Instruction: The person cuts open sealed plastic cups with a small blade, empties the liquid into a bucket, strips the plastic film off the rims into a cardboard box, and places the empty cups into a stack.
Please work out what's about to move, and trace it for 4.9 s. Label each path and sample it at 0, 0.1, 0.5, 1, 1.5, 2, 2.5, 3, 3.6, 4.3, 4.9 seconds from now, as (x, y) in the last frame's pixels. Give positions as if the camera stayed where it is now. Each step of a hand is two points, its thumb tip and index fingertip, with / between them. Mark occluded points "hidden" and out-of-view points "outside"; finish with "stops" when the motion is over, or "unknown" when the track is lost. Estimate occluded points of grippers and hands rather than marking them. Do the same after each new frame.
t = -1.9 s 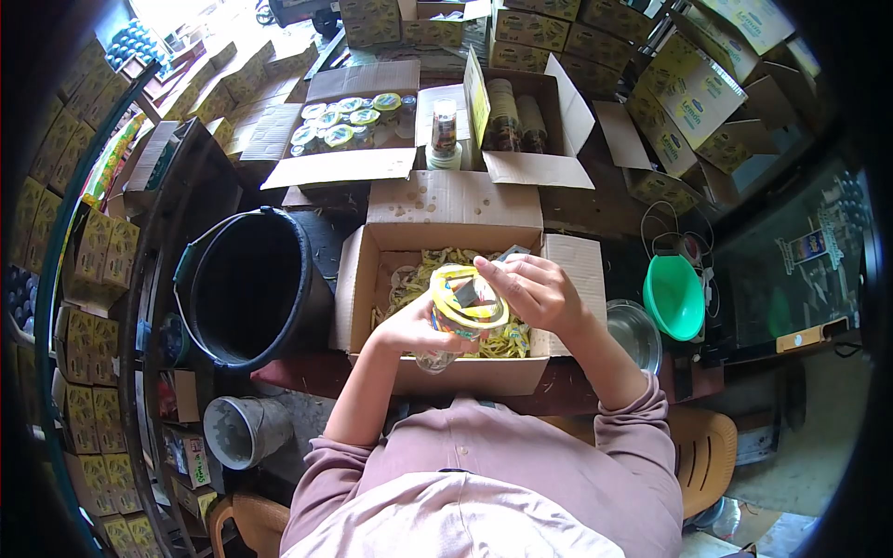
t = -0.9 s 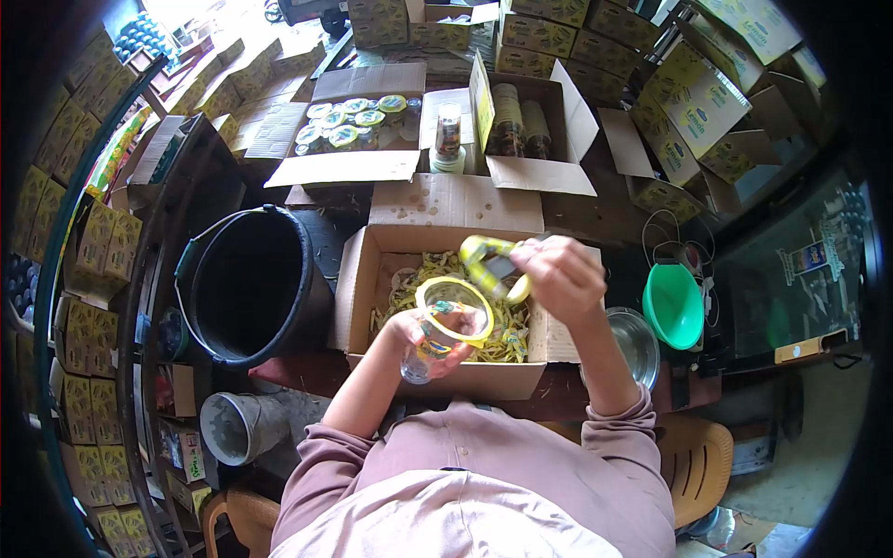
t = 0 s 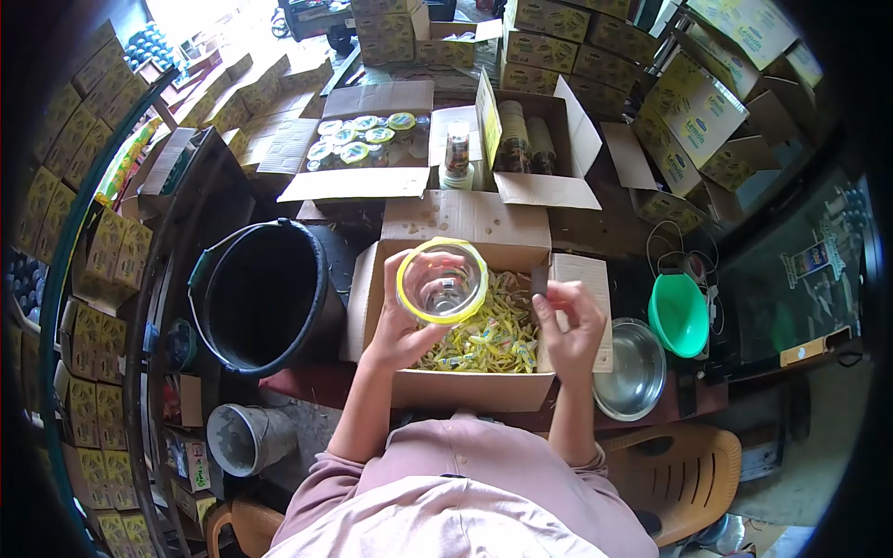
clear plastic cup with yellow rim: (442, 285) (445, 291) (458, 307) (465, 316) (466, 329) (460, 319) (459, 311) (464, 310) (470, 319) stops
small metal blade: (539, 283) (524, 290) (507, 299) (507, 298) (502, 298) (503, 301) (505, 308) (508, 301) (515, 293) (520, 302) (520, 310)
left hand: (461, 319)/(428, 248) (470, 322)/(427, 254) (478, 345)/(448, 274) (481, 351)/(458, 285) (479, 364)/(472, 296) (485, 357)/(464, 285) (485, 344)/(459, 279) (488, 345)/(454, 271) (492, 361)/(472, 285) stops
right hand: (537, 298)/(544, 285) (520, 309)/(527, 297) (505, 313)/(510, 300) (507, 315)/(511, 302) (507, 313)/(510, 301) (506, 315)/(509, 302) (507, 324)/(511, 312) (503, 320)/(511, 308) (511, 312)/(517, 298) (517, 317)/(523, 310) (514, 326)/(522, 320)

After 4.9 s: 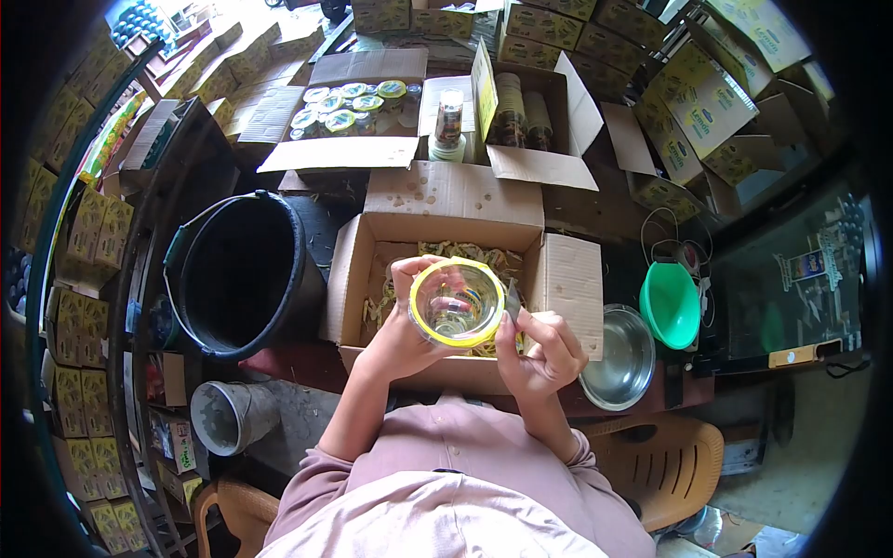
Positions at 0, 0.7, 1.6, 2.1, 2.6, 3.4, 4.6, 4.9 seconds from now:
clear plastic cup with yellow rim: (456, 304) (459, 305) (464, 324) (463, 304) (455, 314) (395, 319) (394, 274) (396, 272)
small metal blade: (512, 300) (514, 296) (509, 294) (516, 298) (504, 297) (458, 326) (449, 255) (443, 260)
left hand: (475, 348)/(453, 266) (476, 347)/(460, 267) (475, 363)/(470, 289) (479, 343)/(467, 268) (464, 353)/(469, 288) (427, 351)/(400, 284) (422, 319)/(402, 244) (419, 320)/(401, 238)
right hand: (505, 316)/(515, 312) (508, 313)/(515, 308) (508, 309)/(514, 302) (511, 313)/(518, 308) (504, 313)/(508, 305) (456, 338)/(458, 333) (448, 281)/(451, 266) (444, 279)/(443, 265)

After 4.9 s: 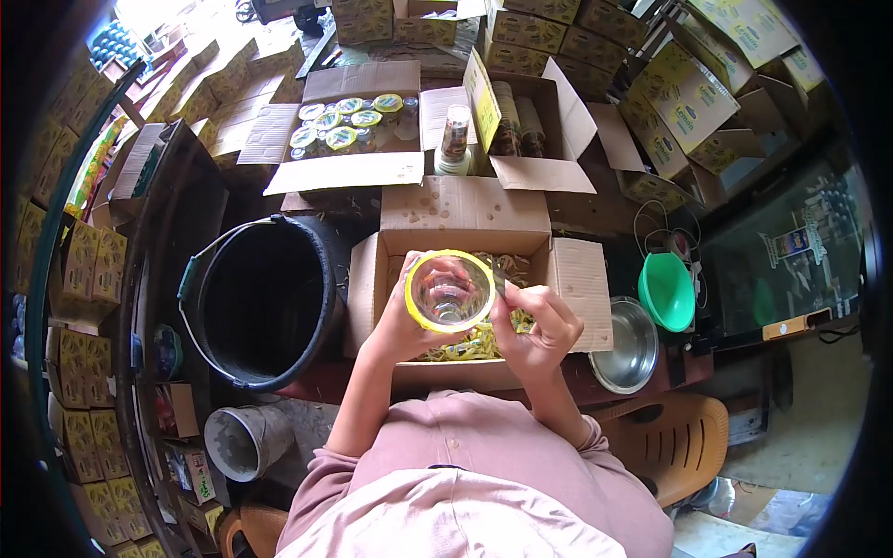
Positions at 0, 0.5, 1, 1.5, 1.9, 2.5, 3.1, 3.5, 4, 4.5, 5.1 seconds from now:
clear plastic cup with yellow rim: (449, 293) (458, 313) (455, 284) (462, 298) (458, 294) (457, 304) (451, 300) (455, 303) (457, 302) stops
left hand: (472, 333)/(453, 262) (471, 359)/(469, 286) (477, 322)/(460, 252) (486, 334)/(467, 265) (480, 332)/(462, 262) (471, 349)/(467, 277) (479, 338)/(464, 271) (480, 341)/(465, 273) (482, 345)/(467, 269) (476, 343)/(465, 274) (480, 332)/(471, 262)

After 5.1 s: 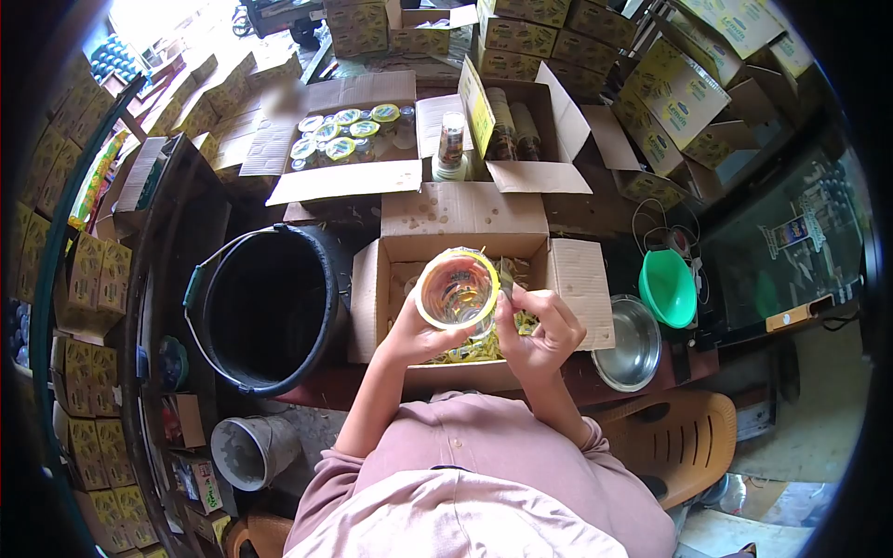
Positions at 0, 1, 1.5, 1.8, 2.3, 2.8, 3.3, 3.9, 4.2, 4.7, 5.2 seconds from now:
small metal blade: (505, 279) (502, 278) (496, 272) (498, 271) (499, 286) (498, 274) (508, 282) (512, 276) (511, 265) stops
left hand: (477, 328)/(467, 260) (481, 336)/(471, 270) (469, 345)/(478, 279) (480, 338)/(475, 274) (481, 331)/(467, 267) (477, 350)/(477, 278) (479, 321)/(468, 259) (485, 318)/(467, 262) (480, 305)/(472, 266) (473, 299)/(470, 265) (487, 319)/(474, 268)

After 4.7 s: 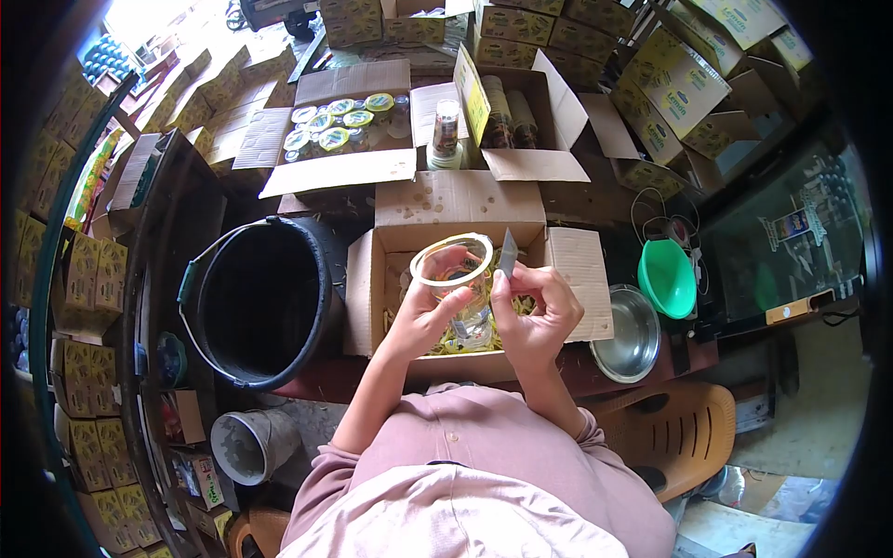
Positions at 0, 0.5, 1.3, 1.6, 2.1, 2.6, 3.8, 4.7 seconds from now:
clear plastic cup with yellow rim: (459, 285) (465, 288) (460, 292) (463, 295) (464, 307) (459, 290) (464, 298) (462, 310)
small metal blade: (507, 254) (506, 249) (503, 258) (505, 259) (502, 271) (505, 277) (511, 279) (505, 285)
left hand: (466, 290)/(463, 254) (481, 310)/(468, 258) (471, 322)/(467, 262) (474, 329)/(473, 265) (474, 352)/(476, 276) (476, 328)/(455, 258) (483, 339)/(466, 265) (475, 354)/(480, 282)
right hand: (502, 278)/(510, 272) (501, 273)/(508, 265) (506, 284)/(513, 273) (506, 284)/(510, 273) (504, 291)/(508, 277) (506, 292)/(512, 284) (506, 296)/(513, 291) (501, 303)/(509, 294)

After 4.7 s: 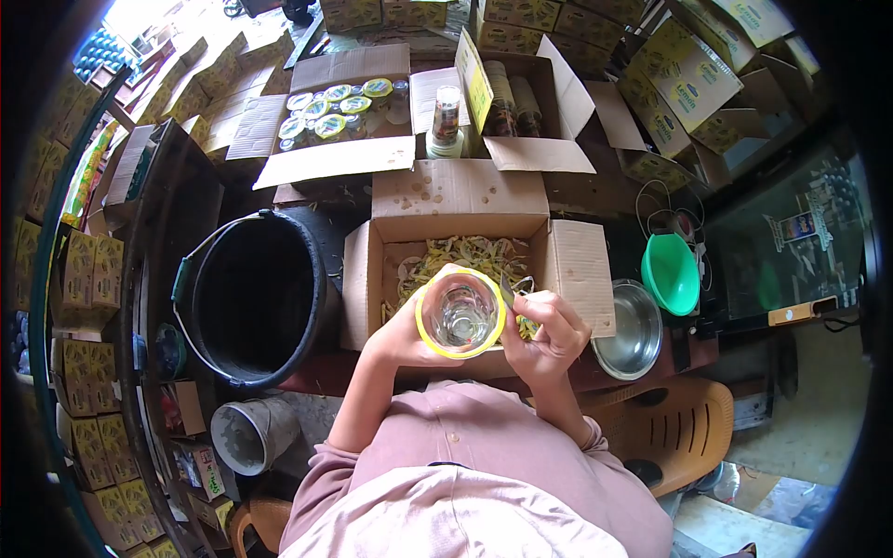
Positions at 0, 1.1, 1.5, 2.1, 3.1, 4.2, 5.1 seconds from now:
clear plastic cup with yellow rim: (460, 315) (459, 316) (459, 326) (450, 314) (456, 317) (342, 246) (285, 178)
small metal blade: (507, 290) (507, 296) (500, 294) (504, 291) (500, 298) (526, 277) (529, 275)
left hand: (473, 361)/(480, 285) (472, 364)/(482, 288) (463, 378)/(481, 298) (453, 357)/(469, 277) (465, 363)/(477, 283) (302, 249)/(321, 214) (277, 175)/(281, 163)
right hand: (502, 309)/(510, 301) (501, 313)/(510, 307) (497, 311)/(506, 302) (501, 311)/(510, 305) (498, 314)/(504, 307) (527, 293)/(529, 288) (530, 289)/(533, 285)

